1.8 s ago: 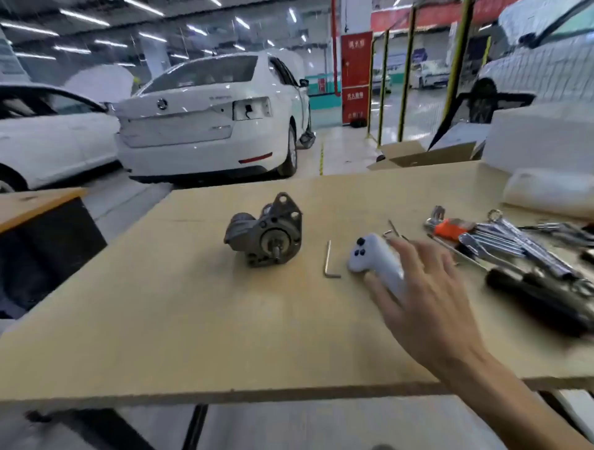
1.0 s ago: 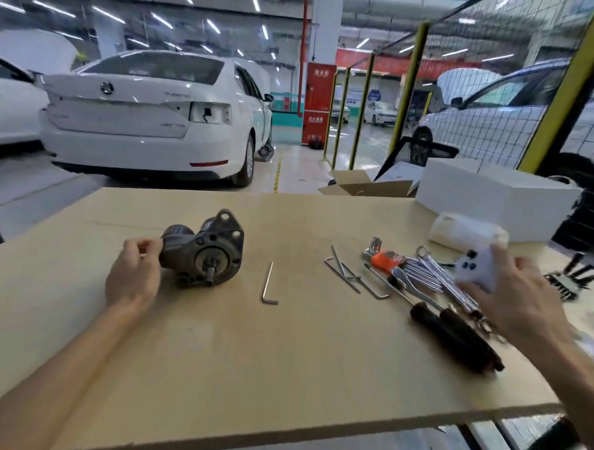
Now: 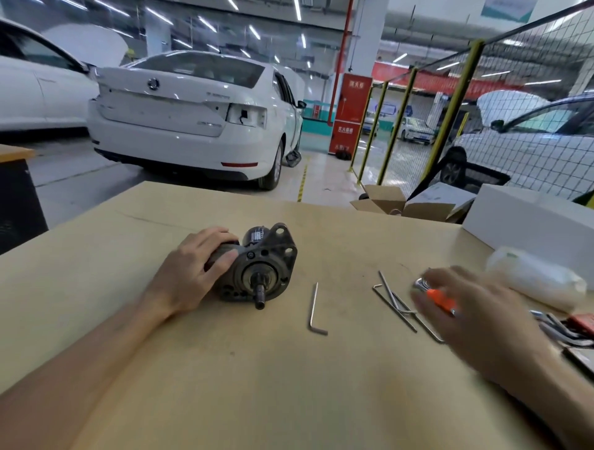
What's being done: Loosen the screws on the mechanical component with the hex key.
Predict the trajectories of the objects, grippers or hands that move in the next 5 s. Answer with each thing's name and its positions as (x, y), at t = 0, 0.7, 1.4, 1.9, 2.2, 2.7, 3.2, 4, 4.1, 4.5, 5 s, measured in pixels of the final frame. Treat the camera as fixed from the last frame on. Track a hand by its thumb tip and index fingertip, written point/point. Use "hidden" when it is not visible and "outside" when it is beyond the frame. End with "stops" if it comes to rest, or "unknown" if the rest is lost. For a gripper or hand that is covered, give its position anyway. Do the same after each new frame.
grey metal starter motor: hidden (252, 265) (245, 264) (250, 264) (253, 282) (266, 276) (264, 279) (270, 300) (272, 300) (268, 303) (272, 300)
small silver hex key: (313, 310) (324, 294) (330, 300) (302, 261) (290, 265) (303, 261) (330, 235) (322, 242) stops

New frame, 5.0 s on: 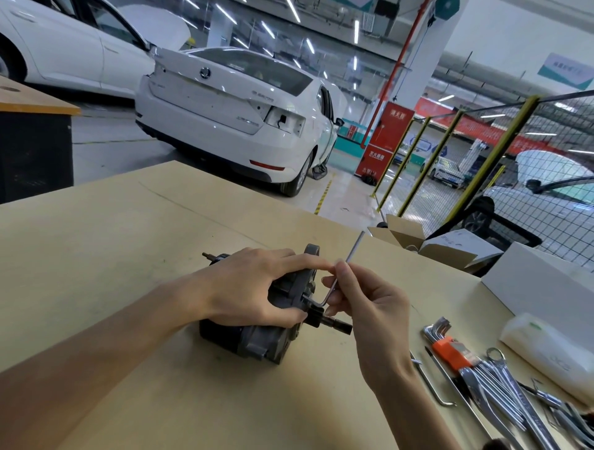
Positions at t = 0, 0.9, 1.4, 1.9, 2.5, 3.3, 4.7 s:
small silver hex key: (344, 266) (340, 264) (336, 259) (332, 257) (322, 255) (322, 244) (383, 263)
left hand: (308, 311)/(340, 256) (327, 326)/(326, 282) (346, 298)/(333, 275) (345, 295)/(340, 283) (334, 292)/(324, 286) (333, 295)/(323, 306) (297, 329)/(336, 269)
right hand: (339, 266)/(324, 272) (331, 271)/(318, 276) (328, 271)/(319, 269) (324, 269)/(317, 267) (314, 276)/(312, 269) (315, 276)/(312, 263) (382, 250)/(371, 256)

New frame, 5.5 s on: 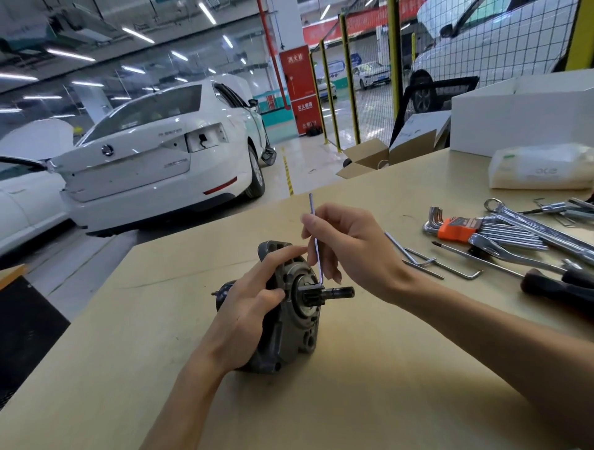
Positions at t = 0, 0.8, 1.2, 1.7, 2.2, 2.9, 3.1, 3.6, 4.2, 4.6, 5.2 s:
grey metal starter motor: (286, 311) (275, 310) (274, 309) (277, 310) (275, 317) (275, 316) (276, 316) (278, 313) (281, 311) (275, 307) (275, 306)
small silver hex key: (316, 241) (306, 256) (304, 253) (299, 247) (265, 249) (241, 274) (244, 270) (264, 260) (265, 245) (285, 235) (301, 254)
left hand: (281, 297)/(304, 250) (328, 326)/(281, 223) (322, 299)/(305, 282) (316, 280)/(296, 293) (302, 274)/(290, 295) (306, 284)/(298, 281) (307, 290)/(267, 215) (293, 269)/(311, 240) (303, 272)/(310, 277) (323, 316)/(292, 224) (314, 309)/(293, 234)
right hand: (307, 216)/(308, 241) (297, 231)/(300, 254) (292, 233)/(298, 252) (285, 237)/(287, 254) (283, 254)/(278, 257) (271, 281)/(283, 279) (277, 281)/(290, 282) (292, 300)/(307, 293) (282, 265)/(284, 271) (292, 252)/(297, 265) (301, 248)/(303, 266)

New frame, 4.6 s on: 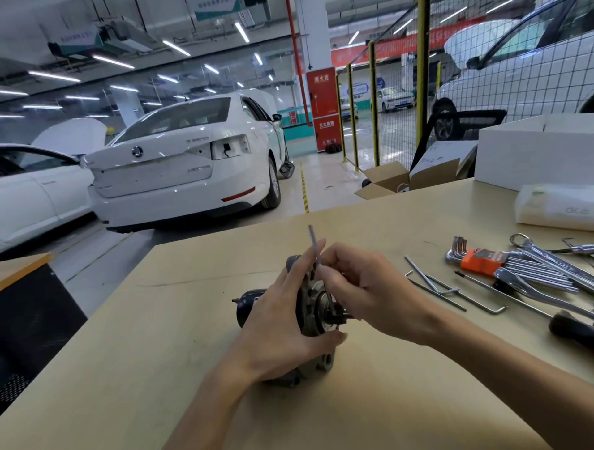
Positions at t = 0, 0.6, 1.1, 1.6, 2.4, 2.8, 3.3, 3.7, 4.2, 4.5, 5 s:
small silver hex key: (316, 251) (329, 270) (329, 270) (326, 266) (321, 251) (329, 251) (323, 256) (321, 286) (344, 275) (338, 295) (336, 290)
left hand: (345, 335)/(322, 240) (336, 326)/(322, 250) (337, 324)/(324, 254) (347, 315)/(327, 255) (354, 290)/(312, 285) (350, 297)/(318, 282) (350, 285)/(313, 286) (346, 292)/(316, 285) (343, 302)/(313, 282) stops
right hand: (320, 267)/(326, 281) (329, 264)/(330, 282) (328, 268)/(328, 284) (323, 273)/(324, 278) (321, 264)/(337, 274) (326, 258)/(335, 268) (325, 262)/(336, 271) (336, 282)/(326, 286) (356, 275)/(352, 280) (358, 284)/(351, 291) (351, 284)/(351, 293)

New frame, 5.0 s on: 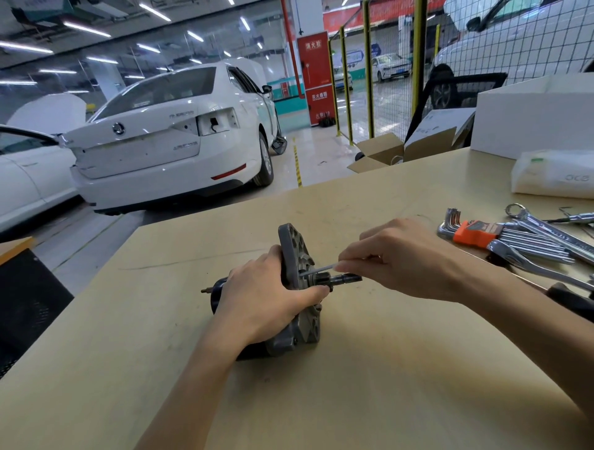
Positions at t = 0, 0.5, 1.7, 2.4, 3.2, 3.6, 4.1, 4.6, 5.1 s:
grey metal starter motor: (282, 299) (267, 289) (270, 295) (273, 294) (271, 292) (272, 295) (274, 288) (274, 291) (273, 297)
small silver hex key: (322, 269) (320, 259) (327, 247) (331, 246) (406, 274) stops
larger silver hex key: hidden hidden hidden hidden (411, 247) (418, 235) (335, 259) (326, 259) (327, 275)
left hand: (329, 283)/(299, 262) (323, 261)/(322, 253) (313, 256)/(313, 271) (311, 258)/(312, 259) (313, 269)/(303, 231) (314, 273)/(278, 204) (314, 291)/(273, 202) (304, 290)/(277, 202) (292, 308)/(282, 208)
right hand: (336, 263)/(337, 272) (329, 251)/(335, 259) (341, 234)/(353, 245) (360, 229)/(360, 252) (417, 250)/(424, 250) (415, 234)/(430, 242) (361, 244)/(359, 256) (356, 246)/(351, 257) (355, 269)/(355, 270)

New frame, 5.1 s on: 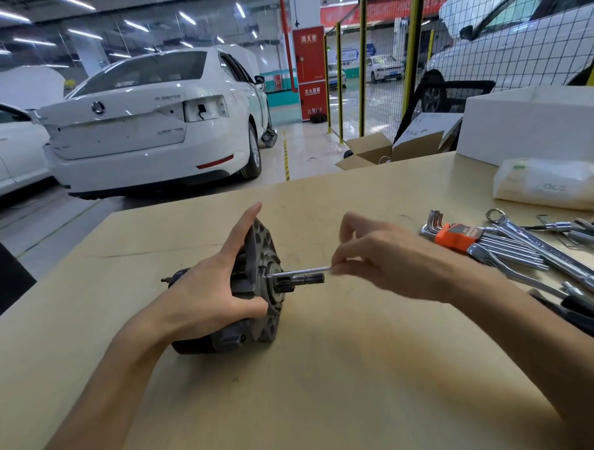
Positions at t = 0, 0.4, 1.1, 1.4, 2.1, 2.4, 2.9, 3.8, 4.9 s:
grey metal starter motor: (246, 292) (255, 306) (262, 314) (263, 314) (254, 316) (258, 315) (261, 315) (249, 297) (253, 304)
larger silver hex key: (304, 272) (300, 230) (299, 233) (295, 233) (273, 238) (310, 224) (324, 286) (326, 259) (328, 250)
left hand: (265, 305)/(261, 198) (285, 322)/(264, 196) (294, 337)/(282, 204) (297, 331)/(287, 206) (302, 319)/(287, 207) (302, 310)/(285, 210) (309, 312)/(288, 211) (322, 260)/(326, 243) (303, 257)/(299, 262)
right hand: (334, 266)/(335, 267) (293, 260)/(304, 284) (295, 247)/(301, 278) (293, 249)/(298, 278) (288, 269)/(294, 273) (325, 242)/(325, 263) (354, 281)/(358, 295) (341, 257)/(340, 262) (342, 227)/(359, 259)

